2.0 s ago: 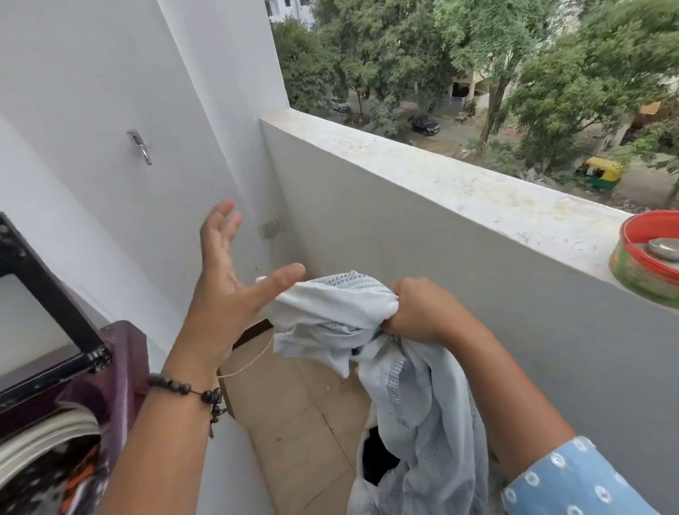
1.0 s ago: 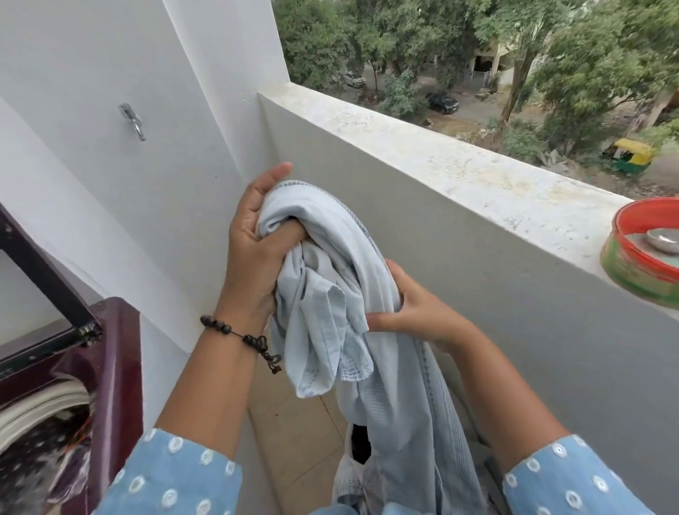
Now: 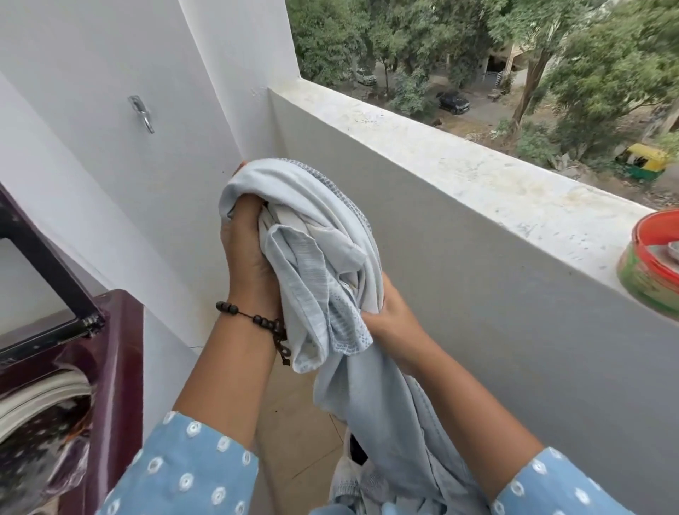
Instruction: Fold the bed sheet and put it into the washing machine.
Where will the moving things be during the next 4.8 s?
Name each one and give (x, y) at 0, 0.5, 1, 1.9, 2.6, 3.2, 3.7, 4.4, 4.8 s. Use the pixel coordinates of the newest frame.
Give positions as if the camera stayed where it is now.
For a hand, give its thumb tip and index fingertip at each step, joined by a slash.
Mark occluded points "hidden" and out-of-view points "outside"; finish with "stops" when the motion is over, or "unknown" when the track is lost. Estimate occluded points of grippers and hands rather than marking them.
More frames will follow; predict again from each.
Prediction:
light blue-grey patterned bed sheet: (334, 297) (392, 314) (388, 290) (379, 315) (361, 339) (330, 277) (369, 295) (353, 343) (332, 286)
left hand: (270, 175)/(270, 182) (305, 281)/(268, 206) (318, 278)/(324, 269) (294, 301)/(249, 233) (344, 266)/(331, 204) (294, 182)/(284, 187) (268, 297)/(239, 231) (335, 295)/(300, 222) (263, 209)/(232, 172)
right hand: (332, 311)/(342, 266) (405, 251)/(406, 244) (400, 239)/(398, 221) (386, 277)/(375, 244) (366, 309)/(377, 213) (306, 323)/(369, 245) (392, 250)/(386, 244) (370, 319)/(362, 232) (376, 326)/(358, 259)

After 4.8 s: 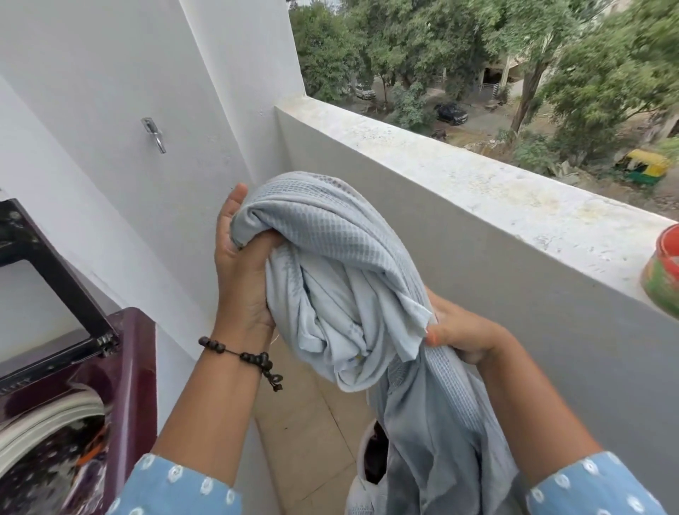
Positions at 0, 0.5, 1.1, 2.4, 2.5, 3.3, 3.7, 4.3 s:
light blue-grey patterned bed sheet: (355, 303) (358, 314) (386, 365) (371, 332) (376, 343) (359, 335) (360, 351) (385, 365)
left hand: (288, 229)/(254, 193) (281, 286)/(239, 242) (371, 362)/(345, 231) (321, 337)/(279, 258) (320, 342)/(257, 230) (314, 300)/(283, 235) (307, 295)/(282, 243) (337, 406)/(323, 245)
right hand: (403, 344)/(376, 274) (386, 322)/(376, 254) (375, 335)/(348, 272) (388, 294)/(389, 242) (381, 300)/(374, 255) (404, 377)/(416, 228) (389, 365)/(375, 283) (390, 351)/(380, 320)

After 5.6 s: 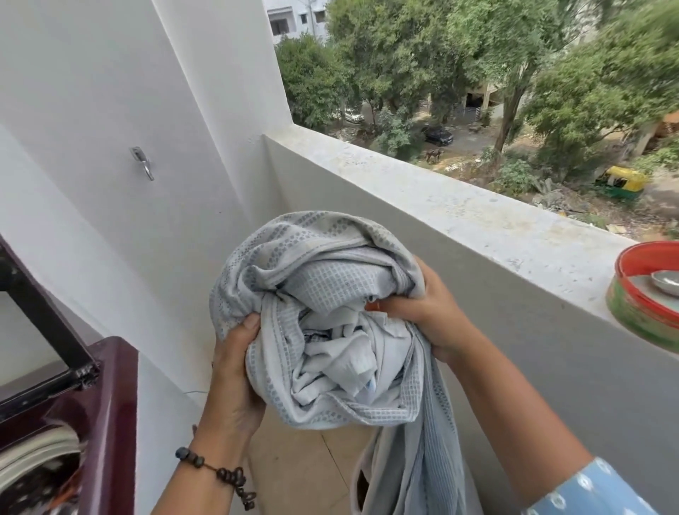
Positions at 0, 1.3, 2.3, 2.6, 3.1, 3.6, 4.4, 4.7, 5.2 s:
light blue-grey patterned bed sheet: (334, 324) (316, 341) (295, 318) (294, 308) (328, 337) (333, 389) (306, 338) (291, 330) (277, 312)
left hand: (265, 316)/(275, 294) (261, 302)/(222, 246) (216, 279)/(203, 258) (214, 276)/(210, 258) (245, 382)/(219, 293) (318, 349)/(286, 278) (246, 309)/(210, 270) (184, 279)/(170, 269) (185, 279)/(205, 262)
right hand: (371, 311)/(367, 258) (369, 372)/(358, 293) (364, 335)/(358, 259) (347, 352)/(353, 290) (379, 308)/(367, 256) (319, 324)/(294, 274) (378, 320)/(373, 301) (350, 334)/(340, 286) (354, 377)/(343, 316)

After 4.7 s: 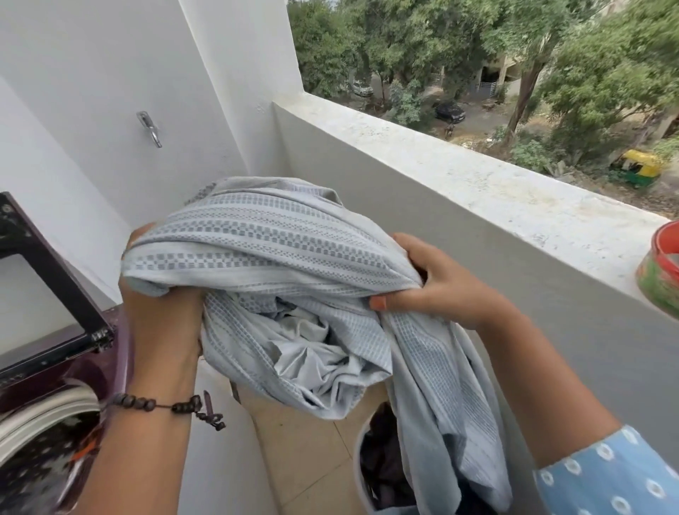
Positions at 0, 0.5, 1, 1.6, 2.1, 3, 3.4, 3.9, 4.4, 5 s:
light blue-grey patterned bed sheet: (313, 297) (298, 279) (329, 293) (356, 370) (353, 355) (285, 306) (314, 282) (322, 323) (158, 393) outside
left hand: (205, 243)/(191, 231) (206, 242)/(224, 226) (254, 354)/(236, 297) (339, 365)/(304, 264) (291, 288)/(267, 231) (123, 241)/(132, 219) (239, 288)/(212, 263) (249, 455)/(202, 334) (102, 456)/(87, 392) outside
right hand: (373, 302)/(362, 255) (377, 344)/(360, 287) (384, 271)/(396, 217) (340, 321)/(319, 242) (424, 338)/(381, 255) (413, 357)/(375, 285) (373, 298)/(366, 268) (371, 282)/(364, 214) (187, 338)/(186, 272) outside

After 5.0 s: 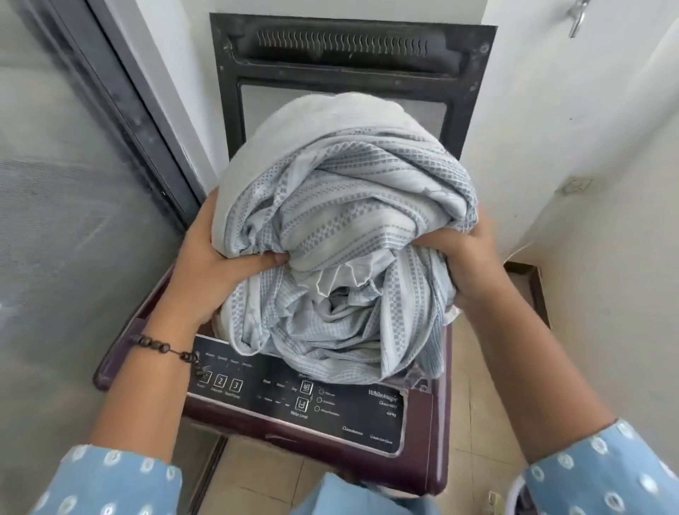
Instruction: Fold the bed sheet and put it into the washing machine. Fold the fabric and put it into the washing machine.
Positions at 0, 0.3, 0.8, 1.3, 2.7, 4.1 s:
light blue-grey patterned bed sheet: (342, 242) (318, 276) (308, 308) (306, 311) (309, 317) (359, 327)
left hand: (289, 259)/(251, 190) (287, 278)/(273, 232) (283, 300)/(282, 279) (309, 317)/(295, 276) (319, 335)/(326, 296) (474, 334)/(441, 271)
right hand: (401, 241)/(413, 192) (359, 282)/(379, 242) (337, 308)/(357, 288) (312, 316)/(338, 291) (325, 333)/(326, 289) (474, 328)/(497, 283)

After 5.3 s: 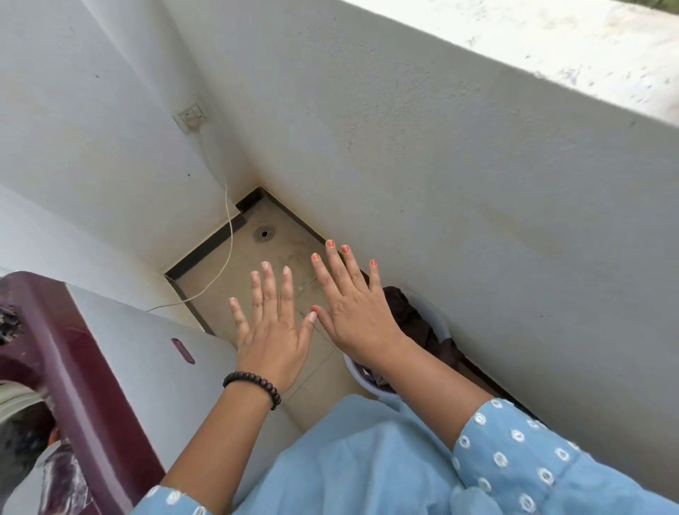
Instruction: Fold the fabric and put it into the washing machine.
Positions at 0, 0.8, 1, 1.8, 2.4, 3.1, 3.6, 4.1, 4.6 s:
dark brown fabric: (414, 334) (414, 334) (414, 334) (414, 334) (398, 342) (380, 326) (363, 316) (357, 337) (317, 326)
left hand: (312, 309)/(281, 267) (365, 332)/(358, 295) (361, 344)/(359, 304) (357, 327)/(355, 303) (356, 329)/(354, 305) (355, 345)/(351, 333) (340, 306)/(345, 295) (346, 285)/(348, 285) (229, 207)/(262, 199)
right hand: (316, 304)/(320, 256) (373, 339)/(387, 300) (375, 347)/(386, 311) (368, 329)/(372, 307) (367, 317)/(369, 309) (359, 313)/(362, 307) (369, 303)/(371, 290) (349, 301)/(353, 265) (348, 355)/(361, 345)

